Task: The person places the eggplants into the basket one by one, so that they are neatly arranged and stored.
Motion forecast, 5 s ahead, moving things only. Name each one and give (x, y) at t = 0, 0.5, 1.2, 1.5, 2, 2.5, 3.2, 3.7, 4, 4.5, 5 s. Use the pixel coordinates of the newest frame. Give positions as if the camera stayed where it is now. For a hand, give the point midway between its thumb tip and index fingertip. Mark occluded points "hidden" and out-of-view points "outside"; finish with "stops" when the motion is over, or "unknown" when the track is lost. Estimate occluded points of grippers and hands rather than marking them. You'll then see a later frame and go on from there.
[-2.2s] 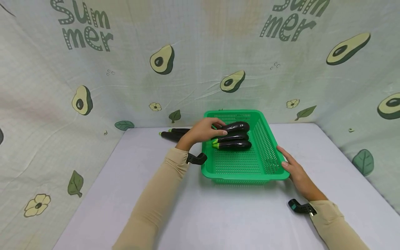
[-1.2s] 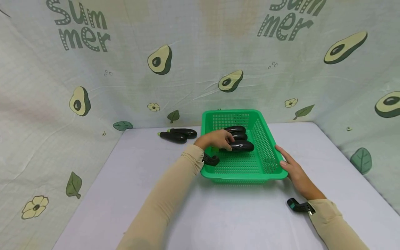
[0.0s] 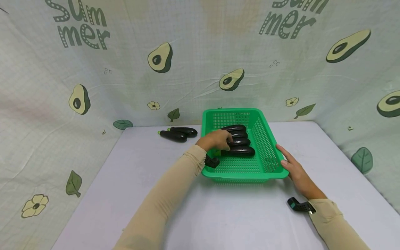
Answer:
left hand: (233, 147) (227, 131) (187, 123) (180, 128) (173, 132) (174, 136) (175, 138) (177, 139) stops

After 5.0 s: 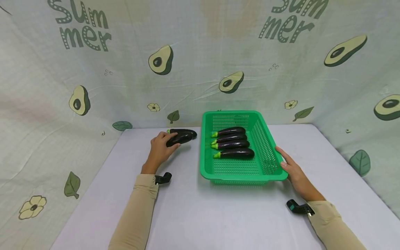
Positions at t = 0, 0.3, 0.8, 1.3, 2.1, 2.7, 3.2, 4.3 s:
dark purple eggplant: (177, 140) (179, 137) (183, 134) (190, 134) (210, 135) (228, 136) (235, 144) (240, 152)
left hand: (178, 140) (180, 137) (183, 135) (191, 135) (214, 137) (230, 139) (240, 143) (245, 153)

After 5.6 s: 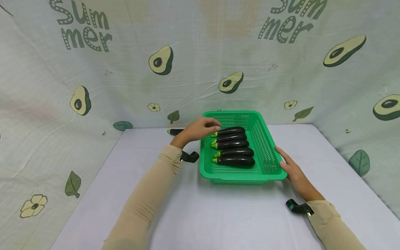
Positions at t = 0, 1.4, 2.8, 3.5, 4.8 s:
left hand: (222, 128) (187, 129) stops

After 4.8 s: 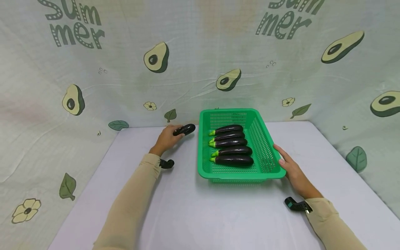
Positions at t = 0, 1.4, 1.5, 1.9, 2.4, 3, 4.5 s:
dark purple eggplant: (182, 131) (185, 126) (185, 126) (182, 122) (189, 123) (200, 123) (230, 132)
left hand: (184, 131) (186, 127) (186, 127) (185, 122) (191, 123) (202, 123) (232, 134)

